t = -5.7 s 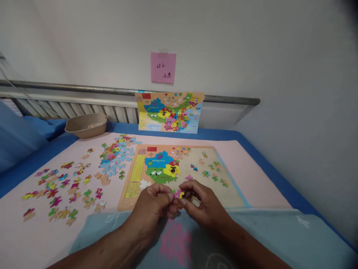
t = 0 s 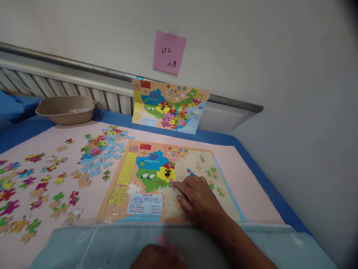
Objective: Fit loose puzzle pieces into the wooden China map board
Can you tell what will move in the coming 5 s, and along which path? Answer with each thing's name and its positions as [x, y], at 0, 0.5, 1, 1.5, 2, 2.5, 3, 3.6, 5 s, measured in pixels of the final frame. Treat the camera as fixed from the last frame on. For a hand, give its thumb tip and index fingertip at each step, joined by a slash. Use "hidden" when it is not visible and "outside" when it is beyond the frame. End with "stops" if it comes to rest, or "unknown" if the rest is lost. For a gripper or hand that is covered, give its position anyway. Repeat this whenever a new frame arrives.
pink panda puzzle piece: hidden hidden hidden hidden [186, 189] [186, 189] [185, 188] [183, 187] [178, 188]
right hand: [180, 194]/[174, 186] [178, 193]/[172, 184] [175, 196]/[172, 185] [179, 190]/[172, 187] [193, 196]/[191, 189] [188, 197]/[184, 184] [185, 195]/[185, 188] [183, 193]/[183, 186] [187, 196]/[176, 186]

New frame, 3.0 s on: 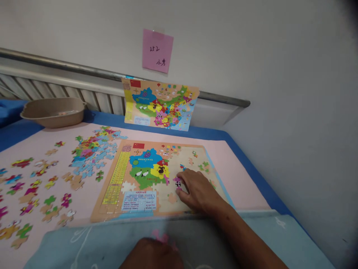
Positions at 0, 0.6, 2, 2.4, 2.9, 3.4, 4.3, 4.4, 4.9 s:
left hand: outside [184, 248]/[179, 209] [183, 247]/[179, 214] [183, 247]/[178, 214] [182, 246]/[179, 214] [183, 249]/[179, 212] [179, 246]/[176, 252] [179, 243]/[176, 251] [179, 245]/[178, 255]
right hand: [179, 189]/[179, 183] [177, 188]/[177, 181] [180, 190]/[170, 181] [180, 190]/[170, 185] [176, 189]/[173, 179] [175, 188]/[173, 180] [174, 203]/[176, 204] [175, 200]/[176, 204] [198, 176]/[199, 183]

